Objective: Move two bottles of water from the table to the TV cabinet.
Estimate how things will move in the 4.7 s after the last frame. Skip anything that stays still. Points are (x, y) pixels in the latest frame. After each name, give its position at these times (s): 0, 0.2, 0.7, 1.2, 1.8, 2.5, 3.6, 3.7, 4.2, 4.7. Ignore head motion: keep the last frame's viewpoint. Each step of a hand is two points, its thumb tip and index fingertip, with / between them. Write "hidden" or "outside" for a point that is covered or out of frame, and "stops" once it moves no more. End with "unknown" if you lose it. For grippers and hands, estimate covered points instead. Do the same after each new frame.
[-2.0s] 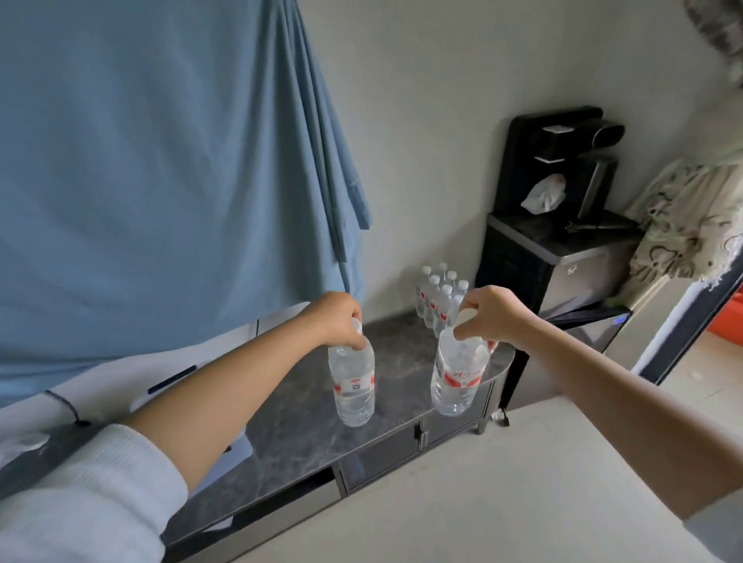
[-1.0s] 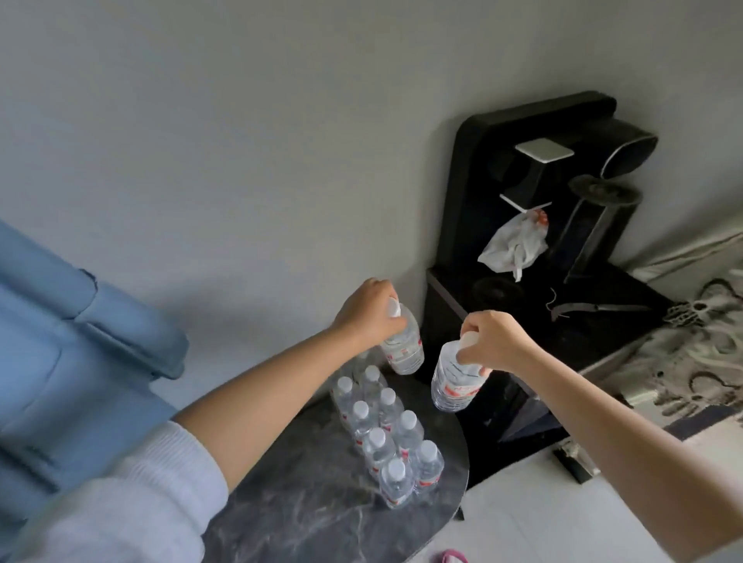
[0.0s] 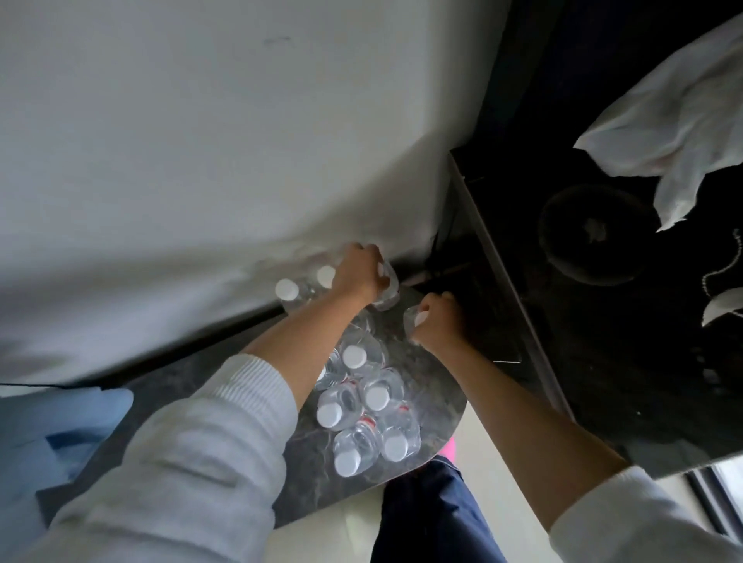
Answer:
clear water bottle with red label: (384, 286) (382, 286) (379, 281) (368, 279) (368, 279) hidden hidden hidden hidden hidden
clear water bottle with red label: (416, 324) (412, 324) (397, 318) (378, 315) (371, 316) hidden hidden hidden hidden hidden
left hand: (385, 277)/(373, 259) (381, 280)/(371, 265) (382, 282)/(371, 259) (311, 294)/(296, 277) (289, 307)/(275, 280) outside unknown
right hand: (413, 326)/(420, 309) (409, 325)/(417, 310) (395, 320)/(399, 305) (378, 321)/(381, 305) (363, 316)/(375, 299) outside unknown

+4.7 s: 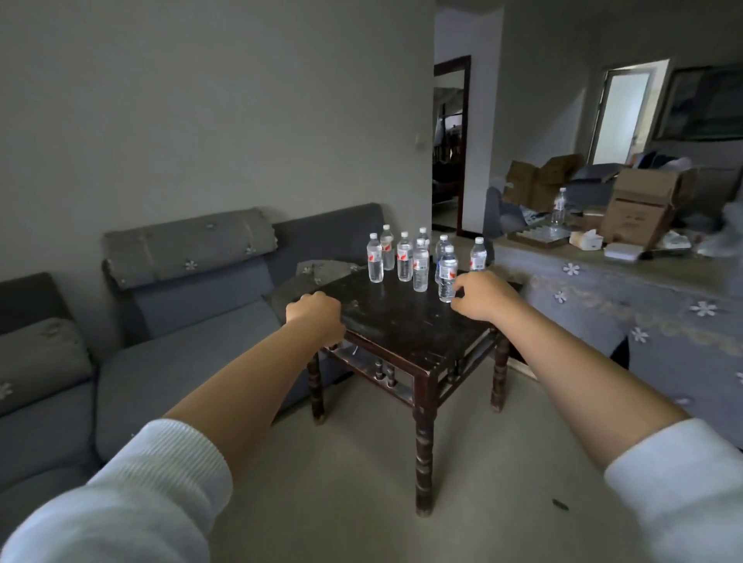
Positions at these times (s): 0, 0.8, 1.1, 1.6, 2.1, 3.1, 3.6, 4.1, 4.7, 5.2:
clear water bottle with red label: (375, 259) (375, 259) (375, 259) (375, 259) (373, 258) (382, 262) (407, 304) (436, 392) outside hidden
clear water bottle with red label: (420, 266) (420, 266) (420, 266) (420, 266) (418, 268) (396, 279) (387, 323) (357, 477) outside hidden
left hand: (338, 324)/(331, 316) (351, 233)/(346, 234) (347, 228)/(343, 228) (352, 227)/(352, 226) (372, 238)/(377, 237) (386, 247)/(388, 246) (411, 284)/(408, 278) (451, 375)/(445, 356) outside unknown
right hand: (453, 300)/(456, 296) (422, 228)/(423, 232) (413, 226)/(415, 228) (404, 231)/(410, 234) (414, 245)/(419, 246) (394, 249)/(401, 251) (385, 287)/(386, 282) (369, 416)/(370, 410) outside unknown

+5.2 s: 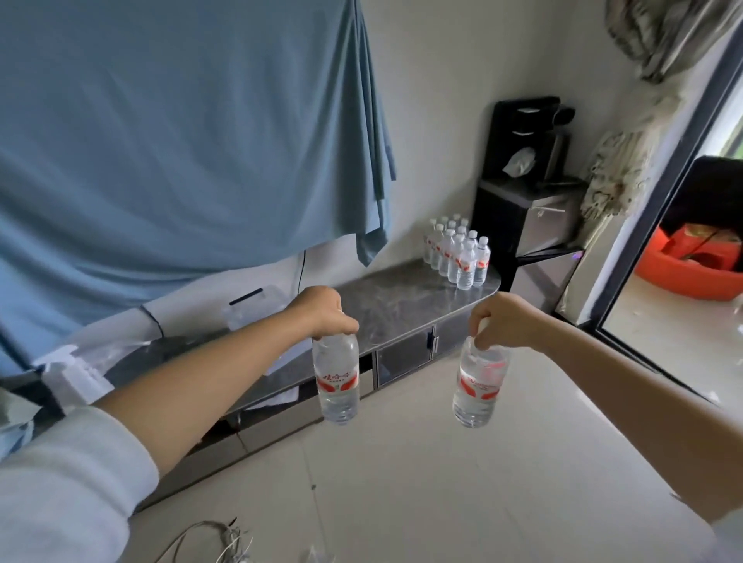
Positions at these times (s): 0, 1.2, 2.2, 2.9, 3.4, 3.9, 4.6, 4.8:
clear water bottle with red label: (337, 373) (449, 193) (489, 193) (475, 228) stops
clear water bottle with red label: (479, 380) (507, 231) (507, 226) (492, 250) (487, 254) stops
left hand: (349, 325)/(339, 324) (447, 173)/(444, 171) (488, 191)/(488, 186) (475, 224)/(472, 229) (479, 230)/(470, 231) (454, 226)/(447, 226) (450, 233)/(443, 238) (444, 228)/(435, 233)
right hand: (477, 343)/(471, 343) (508, 201)/(504, 202) (508, 205)/(503, 208) (496, 233)/(492, 236) (490, 237)/(485, 239) (488, 244)/(484, 242) (482, 228)/(476, 230) (466, 219)/(458, 222)

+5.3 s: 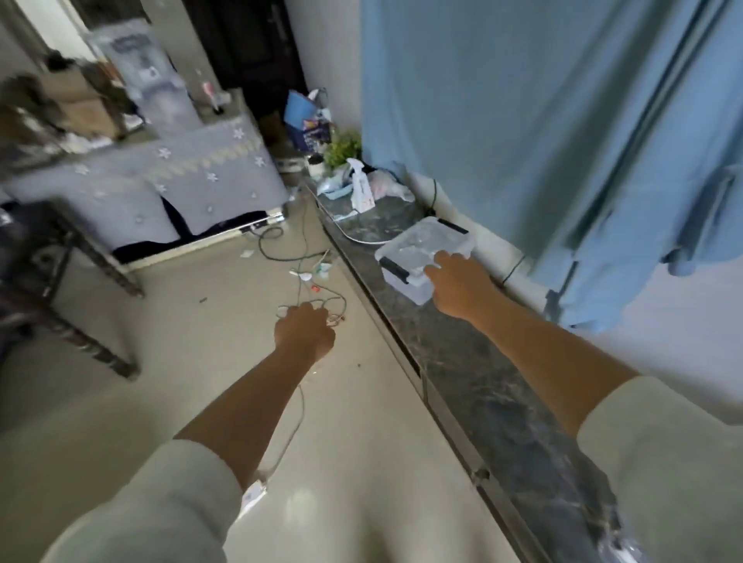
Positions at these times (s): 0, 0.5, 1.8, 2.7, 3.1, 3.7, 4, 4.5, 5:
clear water bottle with red label: hidden outside outside outside outside outside outside (13, 165) (99, 139)
clear water bottle with red label: hidden outside outside outside outside outside outside (41, 153) (111, 139)
left hand: (324, 323)/(323, 313) (5, 307)/(7, 299) outside outside outside outside outside outside/(1, 146) (84, 122)/(90, 120)
right hand: (431, 283)/(424, 264) (161, 221)/(162, 215) outside outside outside outside outside (24, 141)/(14, 133) (90, 121)/(90, 119)

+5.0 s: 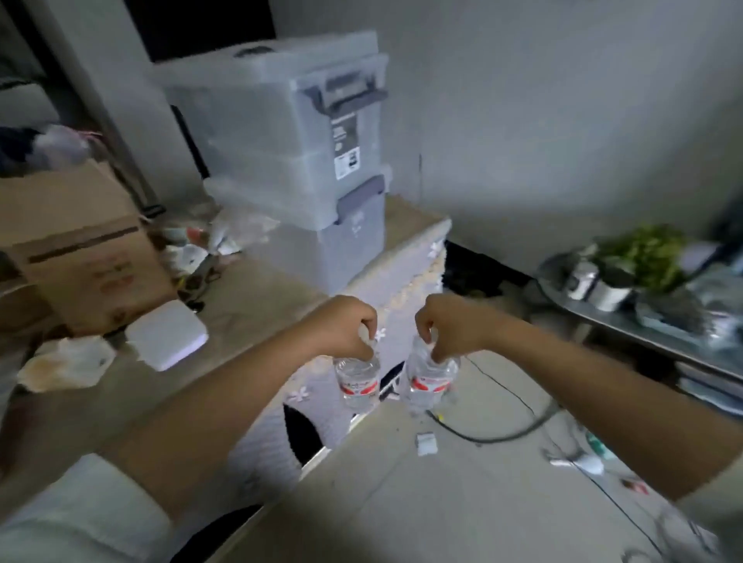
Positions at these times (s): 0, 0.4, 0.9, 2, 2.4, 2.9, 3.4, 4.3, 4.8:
clear water bottle with red label: (358, 374) (560, 409) outside hidden hidden hidden hidden hidden hidden
clear water bottle with red label: (428, 374) (682, 481) outside hidden hidden hidden hidden hidden hidden
left hand: (370, 349)/(372, 335) (601, 390)/(610, 383) outside unknown
right hand: (428, 351)/(420, 344) (704, 439)/(697, 422) outside unknown

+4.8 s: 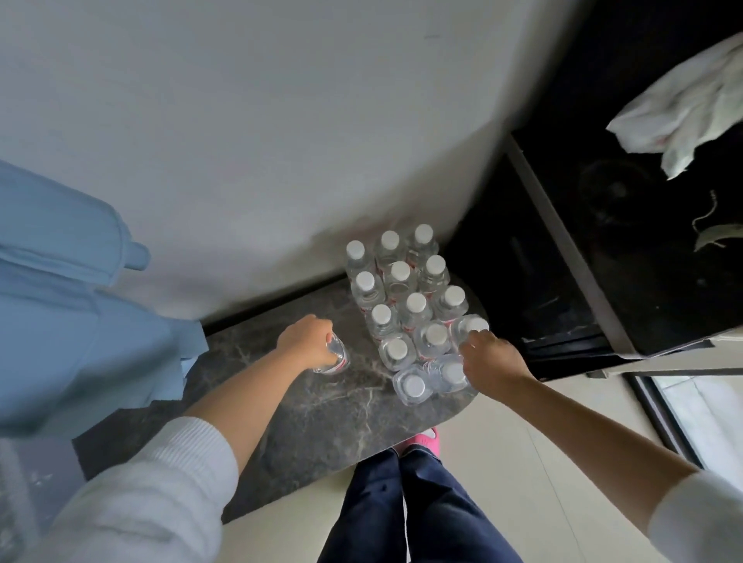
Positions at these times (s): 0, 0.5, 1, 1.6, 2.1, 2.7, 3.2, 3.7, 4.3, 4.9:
clear water bottle with red label: (330, 354) (332, 299) (335, 262) (325, 262) (316, 281) hidden hidden hidden hidden hidden
left hand: (329, 353)/(327, 341) (328, 303)/(323, 296) (334, 273)/(331, 268) (328, 274)/(323, 254) (235, 409)/(229, 389) outside unknown
right hand: (471, 355)/(463, 347) (382, 308)/(380, 274) (379, 312)/(377, 285) (383, 314)/(381, 286) (316, 349)/(299, 320) outside unknown

